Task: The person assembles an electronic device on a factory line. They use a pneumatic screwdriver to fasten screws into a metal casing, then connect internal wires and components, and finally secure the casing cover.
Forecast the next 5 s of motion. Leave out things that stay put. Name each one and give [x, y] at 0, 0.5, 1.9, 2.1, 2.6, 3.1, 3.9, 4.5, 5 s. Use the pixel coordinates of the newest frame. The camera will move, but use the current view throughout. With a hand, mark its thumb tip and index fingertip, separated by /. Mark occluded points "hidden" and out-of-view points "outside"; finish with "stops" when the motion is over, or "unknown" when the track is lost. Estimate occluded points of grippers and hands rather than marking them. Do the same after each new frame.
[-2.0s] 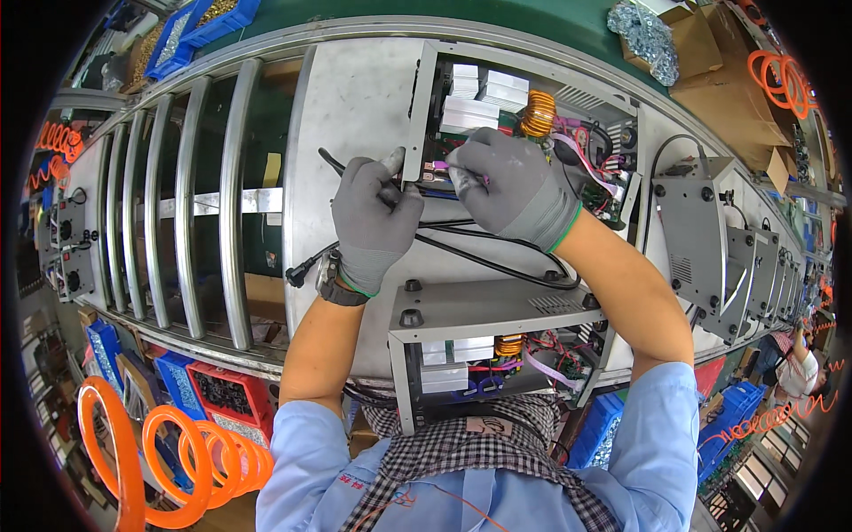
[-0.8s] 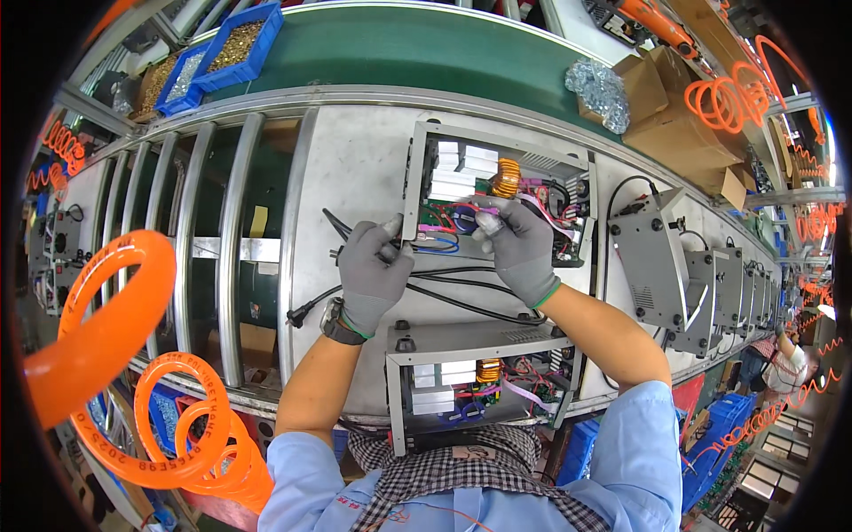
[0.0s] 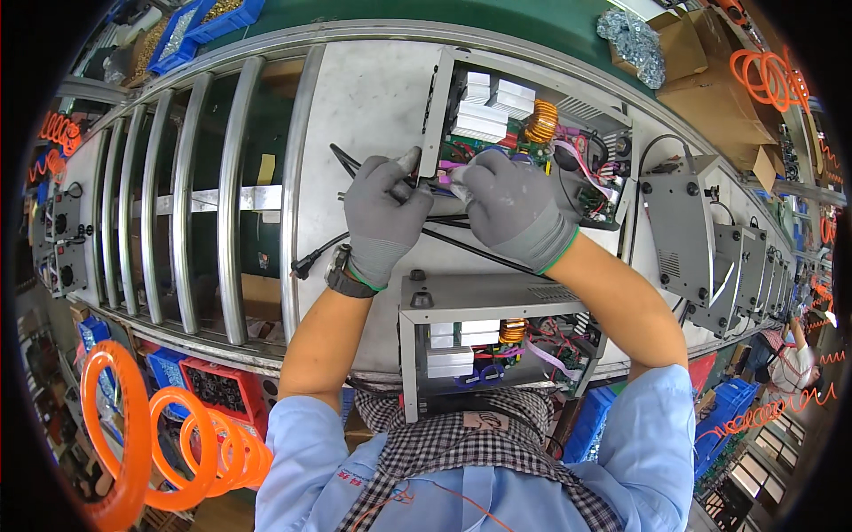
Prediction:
open grey metal device casing with circuit board: [526, 140] [527, 143] [536, 160] stops
open grey metal device casing with circuit board: [499, 343] [499, 343] [488, 342] [481, 335] [485, 332] [484, 335] [507, 363] [472, 338] [483, 330]
left hand: [418, 188]/[413, 153] [415, 193]/[412, 162] [509, 304]/[531, 289] [502, 300]/[522, 289] [505, 316]/[511, 299] [499, 315]/[512, 298] [578, 340]/[574, 311] [559, 337]/[562, 331] [524, 329]/[526, 325]
right hand: [471, 195]/[465, 179] [468, 187]/[453, 173] [536, 284]/[535, 260] [535, 278]/[541, 258] [534, 288]/[534, 265] [526, 314]/[522, 296] [583, 330]/[587, 309] [548, 330]/[546, 308] [584, 318]/[592, 285]

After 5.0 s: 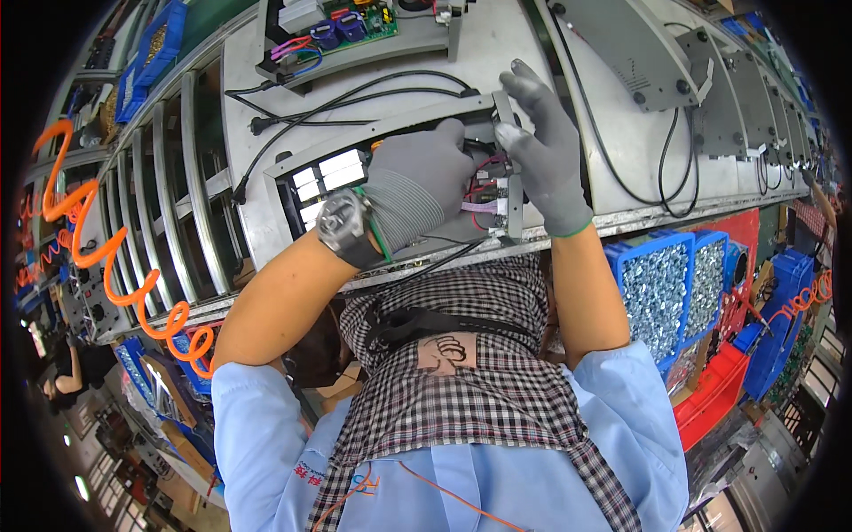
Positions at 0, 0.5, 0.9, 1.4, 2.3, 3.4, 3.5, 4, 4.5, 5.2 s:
open grey metal device casing with circuit board: [399, 186] [400, 183] [399, 178] [388, 146] [388, 138] stops
left hand: [454, 176]/[457, 173] [462, 172]/[467, 164] [472, 171]/[474, 163] [316, 245]/[301, 223] [338, 241]/[322, 233] [355, 243]/[335, 233] [356, 243]/[335, 232] [351, 242]/[324, 228] [361, 240]/[339, 234] [387, 246]/[355, 238]
right hand: [507, 132]/[501, 94] [505, 120]/[501, 78] [501, 116]/[500, 81] [498, 83]/[501, 74] [379, 263]/[376, 246] [341, 223]/[343, 228] [334, 226]/[336, 228] [323, 231]/[328, 228] [347, 211]/[345, 223] [365, 205]/[373, 221]

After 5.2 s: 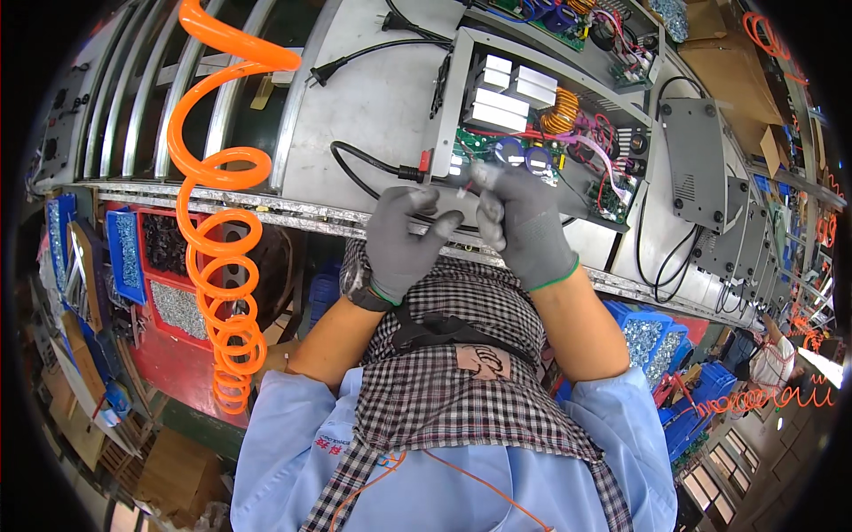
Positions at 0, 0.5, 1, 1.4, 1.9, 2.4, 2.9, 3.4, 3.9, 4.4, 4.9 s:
open grey metal device casing with circuit board: [543, 130] [543, 130] [543, 130] [543, 130] [543, 130] [543, 130] [543, 130] [543, 130] [529, 137] [531, 138] [523, 130]
left hand: [456, 218]/[429, 194] [448, 206]/[431, 191] [473, 224]/[461, 213] [509, 229]/[514, 218] [510, 215]/[514, 216] [426, 239]/[431, 243] [379, 242]/[362, 203] [376, 213]/[374, 207] [388, 184]/[351, 146] [372, 173]/[351, 140] [377, 166]/[355, 128]
right hand: [475, 169]/[470, 188] [453, 190]/[452, 209] [489, 186]/[497, 179] [504, 186]/[502, 161] [509, 177]/[515, 171] [500, 212]/[477, 192] [424, 221]/[407, 189] [421, 222]/[419, 205] [449, 178]/[450, 165] [431, 178]/[434, 162] [434, 168]/[430, 148]

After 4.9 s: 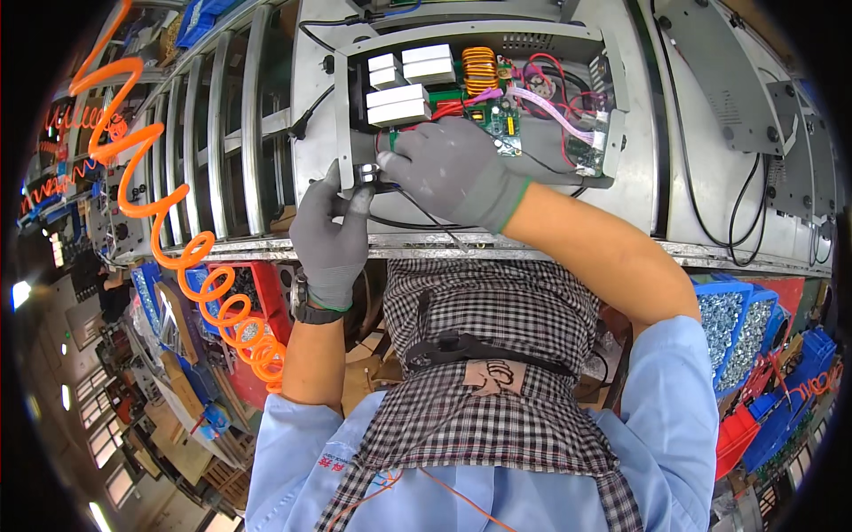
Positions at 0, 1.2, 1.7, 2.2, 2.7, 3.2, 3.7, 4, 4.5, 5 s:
open grey metal device casing with circuit board: [477, 109] [483, 112] [490, 102] [493, 108] [497, 108] [501, 113] [509, 109] [508, 109] [502, 105] [504, 103]
left hand: [363, 192]/[334, 167] [374, 194]/[351, 165] [382, 187]/[364, 157] [382, 183]/[364, 150] [387, 185]/[371, 158] [393, 194]/[378, 164] [407, 193]/[390, 159] stops
right hand: [406, 180]/[390, 164] [416, 189]/[425, 184] [433, 183]/[427, 170] [445, 179]/[434, 172] [432, 178]/[430, 173] [503, 132]/[496, 104] [488, 148]/[496, 141] [451, 166]/[434, 145] [428, 168]/[418, 150] [439, 181]/[433, 165]

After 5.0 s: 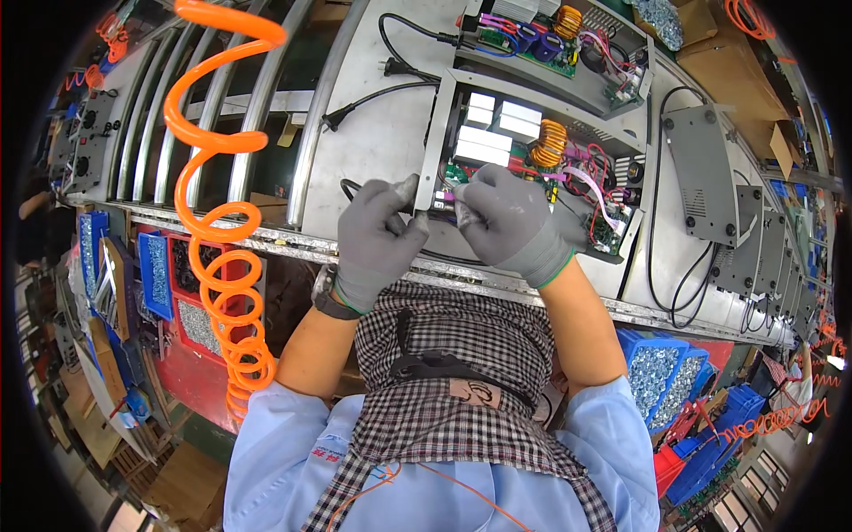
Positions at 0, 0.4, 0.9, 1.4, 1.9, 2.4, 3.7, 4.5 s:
open grey metal device casing with circuit board: [552, 43] [552, 43] [552, 43] [552, 43] [552, 43] [552, 43] [555, 79] [533, 77]
open grey metal device casing with circuit board: [532, 162] [530, 171] [536, 169] [534, 170] [540, 171] [544, 171] [406, 126] [500, 195]
left hand: [418, 218]/[414, 179] [411, 222]/[407, 182] [420, 217]/[416, 177] [421, 220]/[416, 180] [425, 225]/[422, 185] [428, 225]/[426, 183] [378, 111]/[376, 119] [519, 32]/[524, 6]
right hand: [462, 215]/[461, 199] [520, 204]/[528, 175] [505, 196]/[514, 183] [484, 189]/[482, 169] [495, 225]/[498, 212] [487, 229]/[477, 211] [593, 86]/[596, 90] [457, 316]/[455, 288]

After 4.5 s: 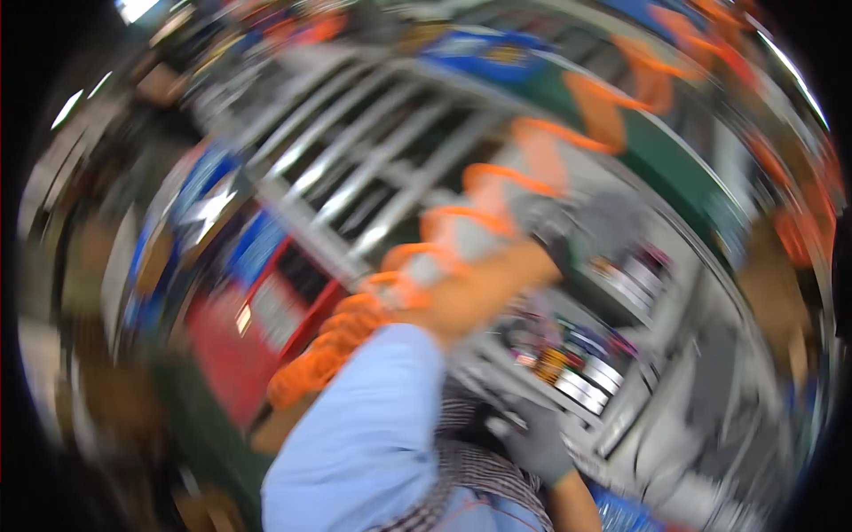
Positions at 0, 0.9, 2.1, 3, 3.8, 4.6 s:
open grey metal device casing with circuit board: [619, 273] [609, 257] stops
flat grey metal strip: hidden [213, 320] [213, 320] hidden [441, 376] [525, 438]
left hand: [624, 237]/[635, 216] [261, 304]/[258, 318] [215, 337]/[218, 340] [436, 276]/[437, 263] [439, 382]/[449, 370] [512, 444]/[526, 429]
right hand: [492, 421]/[498, 402] [434, 333]/[418, 294] [430, 336]/[415, 301] [551, 424]/[573, 410] [598, 520]/[605, 515] [600, 435]/[624, 419]

